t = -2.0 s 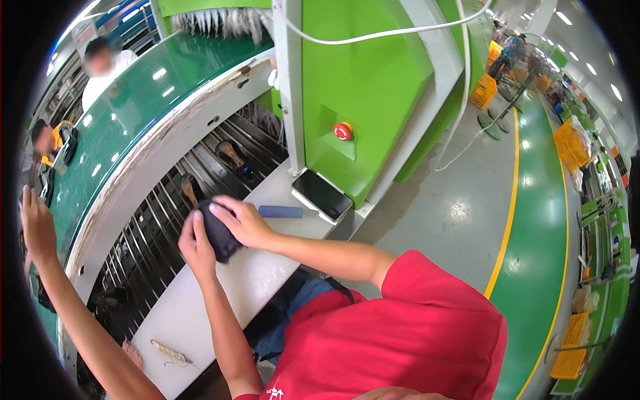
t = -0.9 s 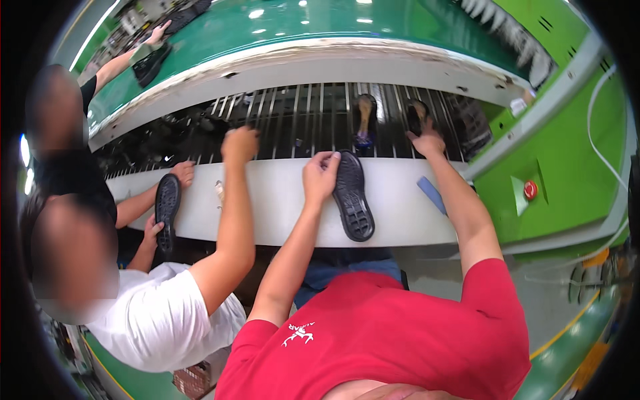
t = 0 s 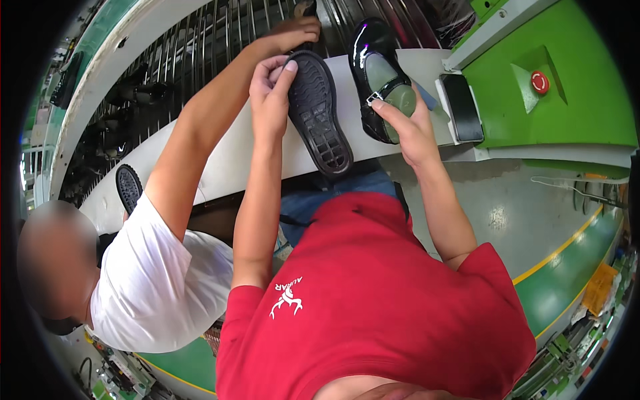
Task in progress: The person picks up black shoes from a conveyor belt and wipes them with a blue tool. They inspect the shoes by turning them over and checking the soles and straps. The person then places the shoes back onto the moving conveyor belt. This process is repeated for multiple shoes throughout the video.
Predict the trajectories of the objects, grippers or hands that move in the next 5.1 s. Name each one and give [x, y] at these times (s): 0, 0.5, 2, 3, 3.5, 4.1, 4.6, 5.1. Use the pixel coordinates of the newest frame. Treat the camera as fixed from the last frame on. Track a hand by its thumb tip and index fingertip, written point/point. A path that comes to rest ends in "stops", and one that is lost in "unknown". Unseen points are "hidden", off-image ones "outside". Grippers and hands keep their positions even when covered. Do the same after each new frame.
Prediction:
black rubber sole: [319, 113] [310, 96] [293, 69] [293, 69] [289, 77] [315, 78] [307, 89] [308, 107]
glossy black strap shoe on green last: [381, 82] [374, 89] [330, 129] [329, 129] [331, 134] [376, 102] [370, 104] [366, 102]
left hand: [294, 64]/[290, 57] [257, 41]/[283, 39] [325, 87]/[292, 52] [325, 91]/[296, 56] [323, 90]/[297, 66] [321, 118]/[296, 81] [315, 120]/[293, 92] [302, 114]/[293, 92]
right hand: [375, 103]/[391, 73] [368, 123]/[392, 79] [341, 183]/[360, 113] unknown

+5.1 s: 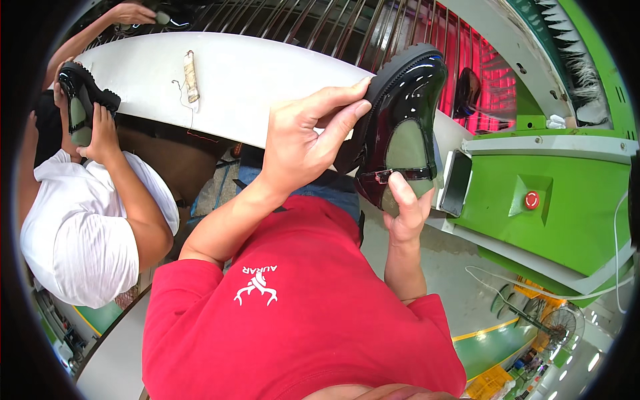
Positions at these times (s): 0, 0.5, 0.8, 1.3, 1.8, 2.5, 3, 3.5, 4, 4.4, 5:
black rubber sole: [368, 110] [331, 105] [353, 51] [321, 136] [314, 138] [331, 167] [358, 101] [394, 99] [379, 93] [368, 88] [353, 82]
glossy black strap shoe on green last: [404, 135] [371, 126] [359, 119] [296, 178] [293, 191] [298, 185] [335, 146] [350, 91] [336, 85] [327, 78] [327, 64]
left hand: [359, 111]/[365, 88] [340, 71]/[348, 56] [327, 72]/[326, 49] [253, 92]/[278, 86] [246, 108]/[270, 101] [253, 90]/[284, 105] [264, 55]/[310, 70] [357, 119]/[353, 51] [351, 93]/[332, 58] [339, 84]/[329, 50] [332, 89]/[343, 5]
right hand: [394, 179]/[412, 134] [370, 189]/[391, 123] [343, 179]/[394, 120] [313, 163]/[331, 121] [317, 158]/[322, 141] [317, 131]/[326, 123] [356, 190]/[384, 159] [389, 89]/[396, 40] [426, 51]/[362, 35] [410, 42]/[369, 34] [424, 43]/[388, 25]

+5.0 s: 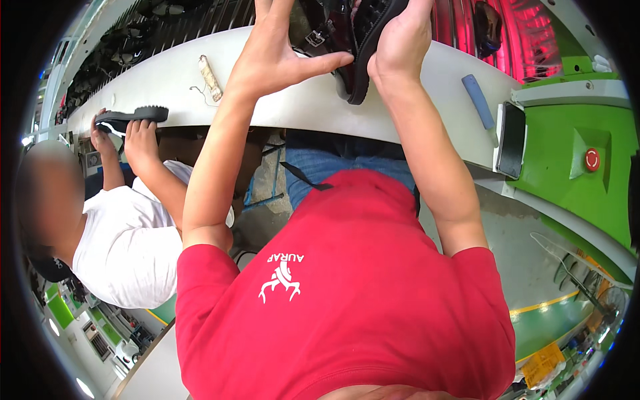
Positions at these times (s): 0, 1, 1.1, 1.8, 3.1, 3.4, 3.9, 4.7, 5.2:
black rubber sole: [368, 42] [365, 61] [365, 61] [364, 61] [429, 74] [428, 77] [427, 68] [335, 126] [352, 140]
glossy black strap shoe on green last: [332, 30] [339, 54] [340, 56] [339, 57] [386, 81] [387, 85] [392, 83] [317, 106] [342, 111]
left hand: [346, 54]/outside [345, 49]/outside [347, 48]/outside [356, 37]/outside [381, 128]/[371, 52] [383, 131]/[373, 56] [398, 123]/[379, 55] [314, 160]/[296, 87] [351, 162]/[325, 105]
right hand: outside outside outside outside [452, 54]/[397, 41] [450, 58]/[398, 41] [445, 48]/[394, 39] [361, 132]/[349, 92] [359, 150]/[340, 131]

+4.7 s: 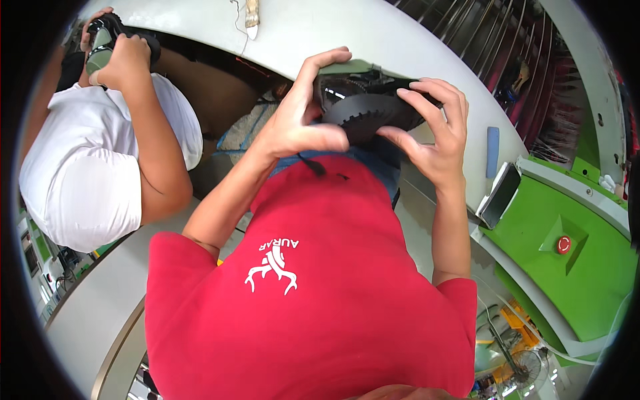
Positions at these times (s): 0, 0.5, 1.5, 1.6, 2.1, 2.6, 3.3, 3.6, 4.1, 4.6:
black rubber sole: [372, 114] [377, 134] [386, 117] [387, 114] [394, 106] [397, 110] [405, 129] [414, 132] [428, 124] [394, 103]
glossy black strap shoe on green last: [365, 86] [380, 101] [390, 90] [392, 87] [399, 89] [402, 93] [414, 109] [420, 109] [429, 101] [414, 87]
left hand: [346, 140]/[350, 55] [364, 154]/[367, 87] [369, 125]/[389, 63] [370, 125]/[389, 62] [397, 121]/[415, 62] [396, 120]/[420, 71] [405, 131]/[443, 90] [403, 127]/[441, 92] [399, 122]/[431, 80] [368, 94]/[376, 29]
right hand: [387, 130]/[404, 90] [374, 146]/[372, 120] [401, 125]/[434, 96] [399, 125]/[427, 97] [408, 122]/[409, 98] [409, 124]/[429, 90] [403, 138]/[441, 111] [425, 150]/[454, 118] [417, 145]/[491, 113] [416, 127]/[480, 90]

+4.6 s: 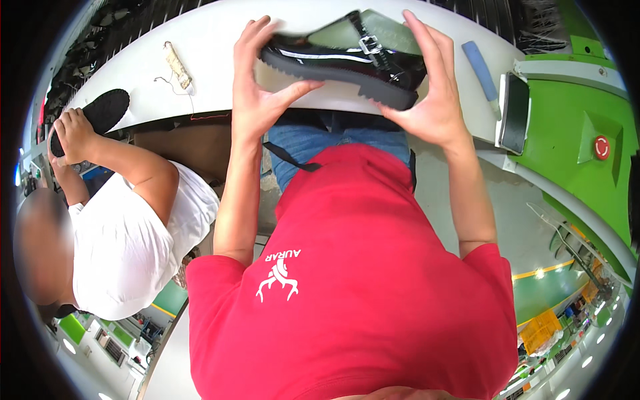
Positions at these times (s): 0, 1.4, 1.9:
black rubber sole: [338, 77] [331, 90] [330, 96]
glossy black strap shoe on green last: [348, 50] [341, 62] [339, 64]
left hand: [315, 81]/[277, 22] [318, 101]/[280, 40] [322, 108]/[263, 28]
right hand: [376, 88]/[412, 12] [367, 118]/[421, 31] [366, 109]/[411, 34]

